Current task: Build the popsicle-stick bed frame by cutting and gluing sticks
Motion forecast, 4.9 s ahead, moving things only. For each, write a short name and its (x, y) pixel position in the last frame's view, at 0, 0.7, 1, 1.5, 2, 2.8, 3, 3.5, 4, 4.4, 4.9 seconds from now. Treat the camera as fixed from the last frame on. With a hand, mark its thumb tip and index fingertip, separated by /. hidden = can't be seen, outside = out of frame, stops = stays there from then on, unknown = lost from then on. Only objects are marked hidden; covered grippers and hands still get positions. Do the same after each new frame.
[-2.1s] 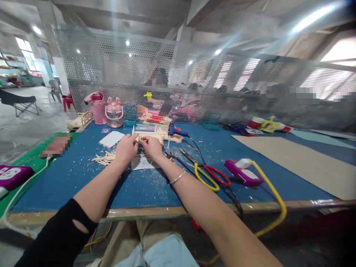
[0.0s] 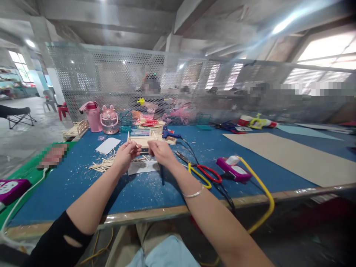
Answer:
scissors with yellow and red handles: (195, 168) (191, 166) (178, 147) (157, 148) (151, 154) stops
left hand: (139, 142)/(136, 145) (144, 145)/(141, 149) (145, 146)/(143, 149) (140, 142)/(140, 145) (140, 145)/(141, 149) (138, 148)/(141, 149) (137, 148)/(139, 152) (142, 147)/(143, 145) (141, 148)/(142, 146) stops
right hand: (148, 141)/(150, 154) (197, 174)/(197, 169) (172, 153)/(171, 142) (148, 156)/(151, 146) (144, 163)/(145, 148) (144, 162)/(146, 148) (145, 161)/(146, 150) (143, 163)/(147, 147) stops

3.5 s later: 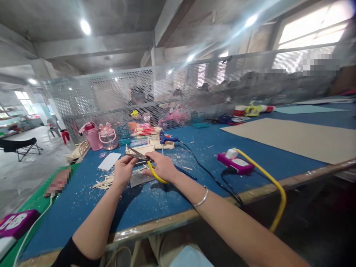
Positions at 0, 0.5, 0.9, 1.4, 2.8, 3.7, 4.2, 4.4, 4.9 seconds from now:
right hand: (142, 173)/(144, 156) (141, 172)/(143, 156) (142, 174)/(142, 154) (142, 174)/(143, 156) (141, 176)/(142, 158) (141, 171)/(144, 161) (144, 166)/(147, 154) (144, 174)/(145, 157) (143, 176)/(144, 158)

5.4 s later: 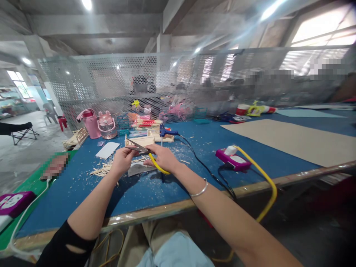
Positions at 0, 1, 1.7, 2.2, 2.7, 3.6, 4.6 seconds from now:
scissors with yellow and red handles: (150, 153) (152, 151) (149, 153) (149, 153) (149, 153) (151, 154) (185, 160)
right hand: (142, 164)/(143, 149) (143, 158)/(144, 148) (142, 165)/(143, 148) (142, 163)/(143, 148) (141, 164)/(142, 149) (144, 161)/(143, 150) (188, 164)/(191, 161)

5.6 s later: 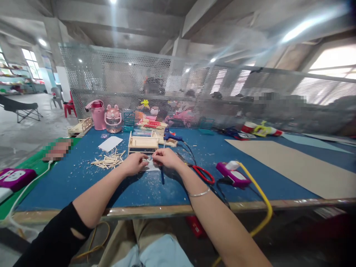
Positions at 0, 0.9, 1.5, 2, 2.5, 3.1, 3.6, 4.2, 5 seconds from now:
short thin wooden stick: (150, 157) (153, 161) (154, 161) (153, 162) (153, 163) (158, 163) (154, 162) stops
right hand: (153, 157)/(151, 160) (153, 159)/(155, 161) (155, 159)/(158, 163) (154, 161)/(156, 164) (153, 159)/(155, 163) (157, 160)/(161, 167) (157, 162)/(158, 165) stops

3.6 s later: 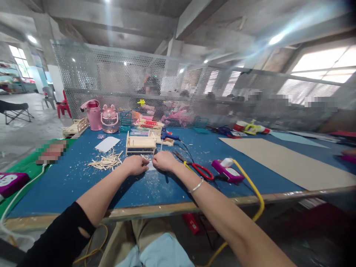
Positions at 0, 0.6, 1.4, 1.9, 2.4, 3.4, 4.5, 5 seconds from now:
short thin wooden stick: (152, 162) (149, 162) (151, 161) (152, 165) (152, 158) (139, 144) (134, 143) (134, 143)
left hand: (148, 168)/(149, 163) (148, 168)/(148, 165) (148, 168)/(148, 164) (145, 167)/(149, 164) (147, 166)/(148, 162) (134, 141)/(135, 149) (128, 146)/(129, 139) (126, 146)/(128, 135)
right hand: (155, 161)/(156, 164) (151, 158)/(153, 161) (153, 158)/(155, 162) (153, 165)/(155, 169) (151, 156)/(158, 166) (139, 145)/(140, 149) (135, 144)/(134, 145) (135, 144)/(134, 145)

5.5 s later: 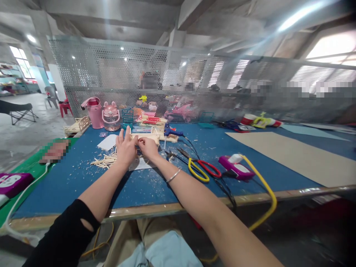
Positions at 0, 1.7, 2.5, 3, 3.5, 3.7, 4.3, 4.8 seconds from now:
blue hot glue gun: (171, 131) (171, 131) (203, 106) (193, 109) (179, 113) (174, 115) (175, 125) (169, 128)
left hand: (134, 146)/(139, 137) (101, 205)/(92, 207) (146, 197)/(138, 191) (138, 183)/(132, 181) (155, 165)/(150, 167) (139, 151)/(135, 154) (114, 202)/(107, 194) (52, 232)/(48, 244)
right hand: (139, 142)/(136, 143) (173, 137)/(177, 134) (195, 118)/(199, 118) unknown

